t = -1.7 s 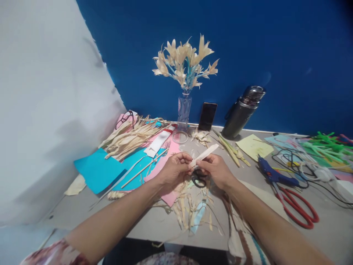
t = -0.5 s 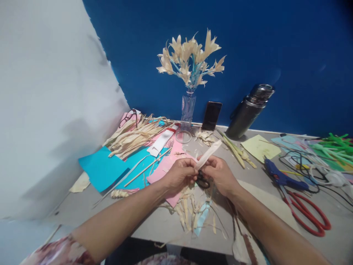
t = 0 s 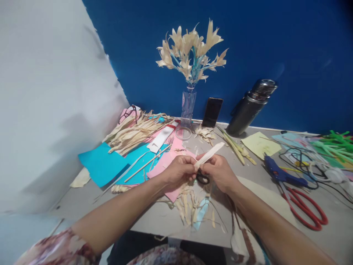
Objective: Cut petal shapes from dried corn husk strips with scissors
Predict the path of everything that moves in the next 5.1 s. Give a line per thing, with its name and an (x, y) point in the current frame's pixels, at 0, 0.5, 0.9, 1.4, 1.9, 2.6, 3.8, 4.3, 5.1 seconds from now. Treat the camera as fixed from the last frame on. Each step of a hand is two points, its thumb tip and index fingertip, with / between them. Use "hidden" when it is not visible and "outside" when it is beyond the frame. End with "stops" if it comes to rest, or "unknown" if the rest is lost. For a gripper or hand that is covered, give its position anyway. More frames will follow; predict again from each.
left hand: (199, 172)/(196, 169) (200, 171)/(196, 168) (197, 169)/(195, 166) (200, 166)/(195, 166) (196, 159)/(197, 161) (200, 167)/(195, 168) (202, 165)/(194, 167) (201, 170)/(199, 167) (200, 168)/(193, 169)
right hand: (200, 168)/(197, 161) (198, 164)/(198, 160) (198, 161)/(200, 159) (199, 159)/(201, 160) (202, 154)/(204, 161) (211, 160)/(207, 157) (200, 165)/(198, 159) (201, 166)/(199, 162) (203, 156)/(205, 158)

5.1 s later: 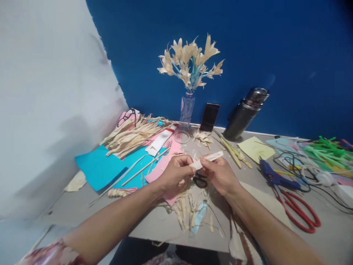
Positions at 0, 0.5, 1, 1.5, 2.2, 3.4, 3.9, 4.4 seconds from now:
pale dried corn husk strip: (207, 159) (209, 157) (213, 153) (214, 154) (209, 158) stops
left hand: (199, 170)/(192, 172) (199, 166)/(196, 164) (191, 159)/(190, 160) (190, 157)/(187, 159) (192, 157)/(191, 161) (196, 160)/(195, 161) stops
right hand: (202, 159)/(204, 161) (203, 158)/(204, 159) (212, 150)/(213, 153) (213, 150)/(215, 155) (210, 153)/(211, 157) (207, 154)/(210, 160) (210, 152)/(212, 158) (208, 153)/(209, 158)

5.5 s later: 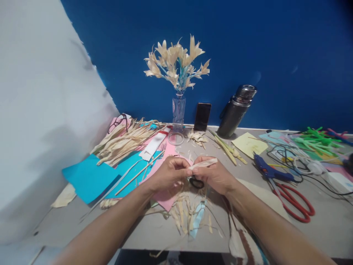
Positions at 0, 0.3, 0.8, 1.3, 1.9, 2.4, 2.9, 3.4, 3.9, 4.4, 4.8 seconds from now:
pale dried corn husk strip: (203, 164) (198, 162) (195, 183) (195, 172) (192, 177) (186, 187) (184, 188) (191, 183) (196, 165) (194, 164) (195, 169)
left hand: (194, 172)/(188, 174) (190, 171)/(184, 172) (195, 187)/(189, 189) (192, 179)/(186, 181) (192, 183)/(184, 179) (193, 185)/(188, 182) (195, 184)/(189, 181) (193, 180)/(189, 179) (197, 179)/(192, 179) (195, 176)/(190, 178) (193, 182)/(188, 180)
right hand: (193, 171)/(197, 169) (209, 156)/(210, 154) (196, 186)/(200, 179) (203, 165)/(201, 162) (195, 171)/(199, 170) (192, 176)/(196, 174) (194, 174)/(197, 171) (195, 171)/(198, 166) (191, 172)/(193, 169) (191, 172)/(190, 166) (200, 167)/(196, 164)

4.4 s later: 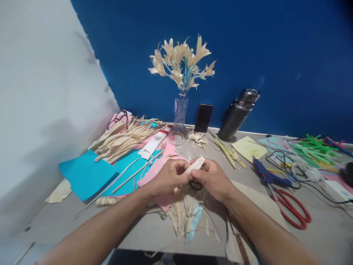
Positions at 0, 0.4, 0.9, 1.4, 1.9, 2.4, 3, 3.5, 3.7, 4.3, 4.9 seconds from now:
pale dried corn husk strip: (195, 166) (195, 171) (194, 178) (190, 183) (192, 186) (194, 181) (192, 175) (194, 177) (191, 177) (192, 176) (211, 145)
left hand: (195, 177)/(190, 179) (193, 184)/(188, 182) (193, 188)/(187, 188) (193, 192)/(187, 193) (193, 193)/(188, 194) (194, 188)/(188, 190) (190, 183)/(184, 186) (192, 185)/(187, 188) (195, 182)/(194, 185) (188, 188)/(192, 186) (173, 164)/(173, 165)
right hand: (192, 174)/(191, 167) (201, 169)/(197, 166) (201, 179)/(199, 176) (198, 181)/(197, 178) (200, 179)/(199, 180) (200, 181)/(198, 177) (211, 169)/(199, 165) (207, 172)/(195, 169) (192, 173)/(193, 169) (196, 170)/(199, 169) (228, 143)/(229, 145)

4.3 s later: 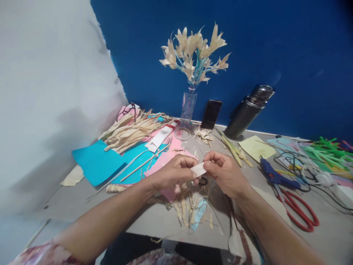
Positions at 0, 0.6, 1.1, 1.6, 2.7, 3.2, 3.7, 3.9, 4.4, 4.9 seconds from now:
pale dried corn husk strip: (199, 169) (219, 140) (194, 138) (186, 121) (187, 129) (195, 139) (195, 138) (192, 139) (188, 147) (194, 145)
black-handled scissors: (201, 180) (201, 180) (201, 180) (192, 167) (206, 154) (205, 156) (206, 155) (205, 156) (201, 164) (223, 137)
left hand: (195, 180)/(198, 179) (180, 156)/(181, 157) (197, 133)/(197, 139) (186, 125)/(184, 133) (179, 127)/(179, 135) (186, 139)/(185, 142) (188, 139)/(185, 143) (182, 132)/(187, 136) (194, 145)/(192, 150) (194, 143)/(189, 147)
right hand: (204, 164)/(206, 163) (237, 138)/(238, 141) (203, 158)/(204, 156) (204, 176)/(201, 174) (204, 171)/(204, 166) (201, 170)/(209, 169) (200, 168)/(212, 170) (199, 168)/(212, 171) (197, 173)/(207, 176) (212, 153)/(209, 148)

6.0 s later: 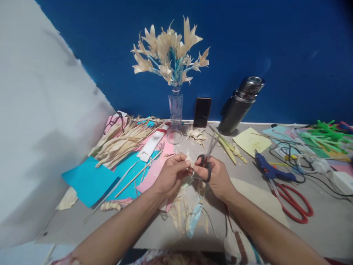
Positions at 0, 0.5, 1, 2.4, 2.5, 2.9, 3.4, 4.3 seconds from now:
pale dried corn husk strip: (190, 163) (176, 153) (175, 154) (174, 153) (179, 156) (192, 171) (197, 182) (179, 155)
black-handled scissors: (206, 160) (189, 175) (189, 177) (194, 171) (201, 165) (210, 163) (213, 160) (189, 177)
left hand: (192, 163)/(187, 165) (175, 152)/(173, 156) (175, 154)/(172, 157) (175, 154)/(172, 155) (180, 158)/(176, 159) (190, 166)/(186, 168) (197, 181)/(194, 182) (182, 158)/(178, 161)
right hand: (193, 168)/(198, 166) (185, 185)/(186, 188) (184, 186)/(190, 193) (188, 180)/(188, 185) (188, 178)/(190, 171) (195, 171)/(199, 167) (202, 173)/(203, 169) (182, 185)/(191, 196)

